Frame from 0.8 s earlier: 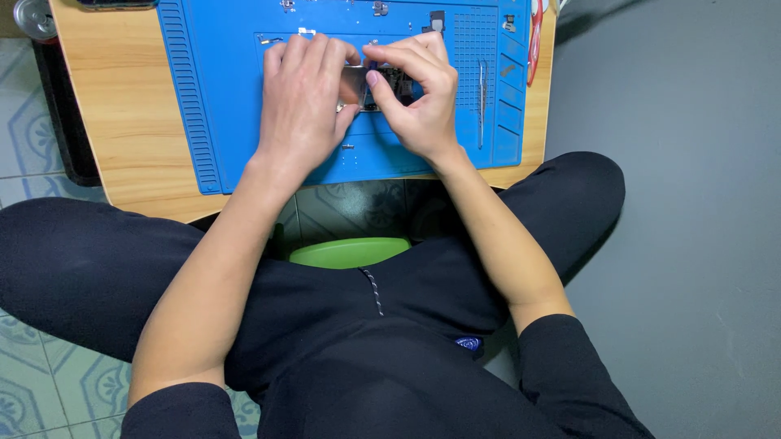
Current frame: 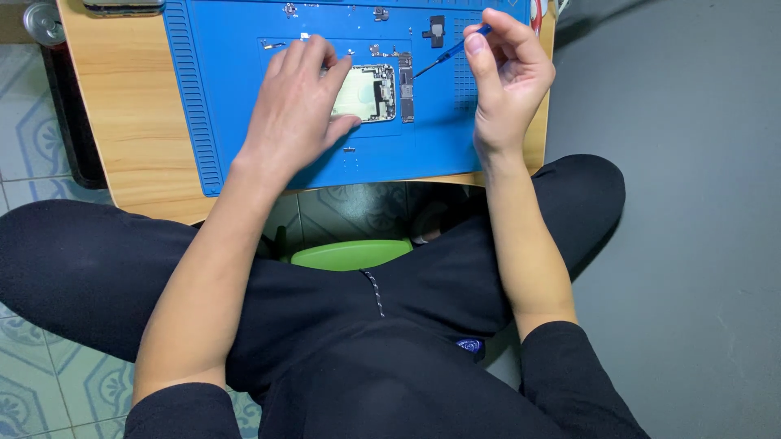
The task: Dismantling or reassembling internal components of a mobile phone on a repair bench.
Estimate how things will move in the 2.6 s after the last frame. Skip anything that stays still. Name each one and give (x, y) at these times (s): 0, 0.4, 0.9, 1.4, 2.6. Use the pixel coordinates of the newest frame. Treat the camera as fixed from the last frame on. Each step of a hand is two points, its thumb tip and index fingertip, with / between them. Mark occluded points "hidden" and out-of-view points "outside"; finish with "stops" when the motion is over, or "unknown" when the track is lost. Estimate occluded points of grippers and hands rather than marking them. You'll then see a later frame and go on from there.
blue precision screwdriver: (451, 51) (446, 46) (419, 62) (418, 65) outside
left hand: (353, 114)/(344, 61) (353, 120)/(350, 67) (379, 94)/(379, 81) (373, 83)/(374, 79) (377, 88)/(375, 80)
right hand: (470, 43)/(483, 14) (463, 45)/(476, 20) (443, 58)/(453, 38) (446, 57)/(454, 45) outside

